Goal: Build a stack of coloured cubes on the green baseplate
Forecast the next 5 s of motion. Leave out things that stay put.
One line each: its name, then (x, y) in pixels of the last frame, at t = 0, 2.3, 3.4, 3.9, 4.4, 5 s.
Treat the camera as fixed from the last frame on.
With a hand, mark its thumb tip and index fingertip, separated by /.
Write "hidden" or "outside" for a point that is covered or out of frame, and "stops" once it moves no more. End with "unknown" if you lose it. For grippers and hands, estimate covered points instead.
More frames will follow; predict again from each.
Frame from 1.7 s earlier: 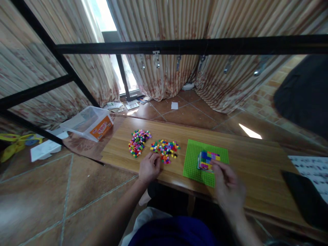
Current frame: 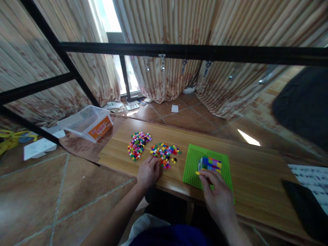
yellow cube: (197, 173) hidden (219, 164) stops
black cube: (175, 159) (175, 159) (175, 159) (176, 161) (181, 164) (210, 174)

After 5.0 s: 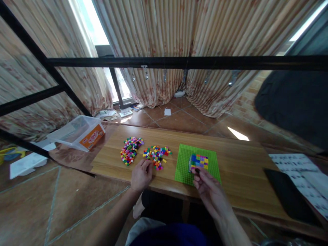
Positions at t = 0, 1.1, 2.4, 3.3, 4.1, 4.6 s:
black cube: (197, 170) (206, 164) stops
right hand: (200, 173)/(197, 168) (208, 165)/(207, 163) (207, 161)/(207, 160) (172, 179)/(169, 177) (163, 167)/(160, 167) (165, 163)/(164, 160)

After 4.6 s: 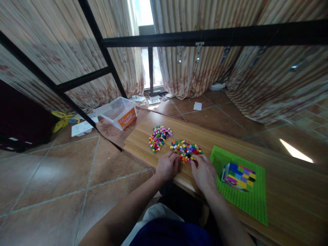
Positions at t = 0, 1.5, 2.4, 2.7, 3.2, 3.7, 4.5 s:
small dark cube: (193, 158) (230, 181) (252, 182) (252, 181) (251, 181) (251, 183) (264, 186)
right hand: (193, 160)/(191, 157) (232, 185)/(229, 178) (253, 184)/(252, 180) (256, 183)/(251, 179) (251, 180)/(253, 178) (251, 182)/(254, 179) (263, 185)/(259, 183)

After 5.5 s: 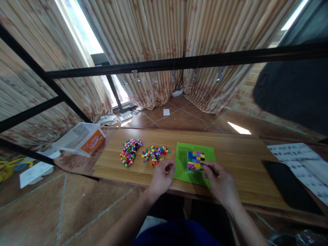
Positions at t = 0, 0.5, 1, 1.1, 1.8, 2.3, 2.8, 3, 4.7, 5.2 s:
small dark cube: (202, 165) (191, 159) (199, 156) (202, 155) hidden hidden hidden hidden hidden hidden
left hand: (173, 165)/(176, 165) (188, 162)/(193, 159) (188, 161)/(192, 160) (188, 161)/(191, 161) (188, 160)/(192, 158) (189, 157)/(190, 156) (189, 156)/(190, 157) (189, 158)/(190, 157) (160, 150)/(163, 151) (159, 153)/(162, 153)
right hand: (205, 166)/(202, 165) (193, 158)/(190, 159) (199, 156)/(198, 157) (202, 156)/(201, 157) (193, 156)/(198, 150) (193, 156)/(198, 151) (193, 156)/(197, 151) (196, 154)/(197, 151) (231, 174)/(231, 174) (229, 174)/(229, 172)

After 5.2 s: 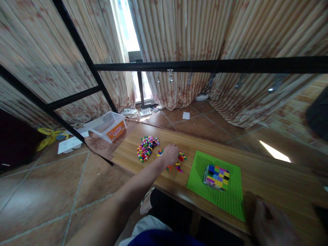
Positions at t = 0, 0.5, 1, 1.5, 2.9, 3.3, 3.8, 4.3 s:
dark cube: (175, 147) (196, 165) (206, 168) (203, 165) (209, 172) stops
left hand: (175, 156)/(178, 156) (193, 166)/(197, 168) (206, 173)/(209, 169) (205, 170)/(207, 166) (208, 174)/(209, 173) (207, 174)/(209, 173) (207, 174)/(209, 173) (184, 174)/(185, 174)
right hand: (257, 204)/(256, 201) (258, 202)/(255, 200) (231, 188)/(227, 182) (214, 178)/(211, 174) (214, 177)/(214, 177) (214, 176)/(214, 177) (215, 175)/(213, 178) (247, 201)/(246, 203)

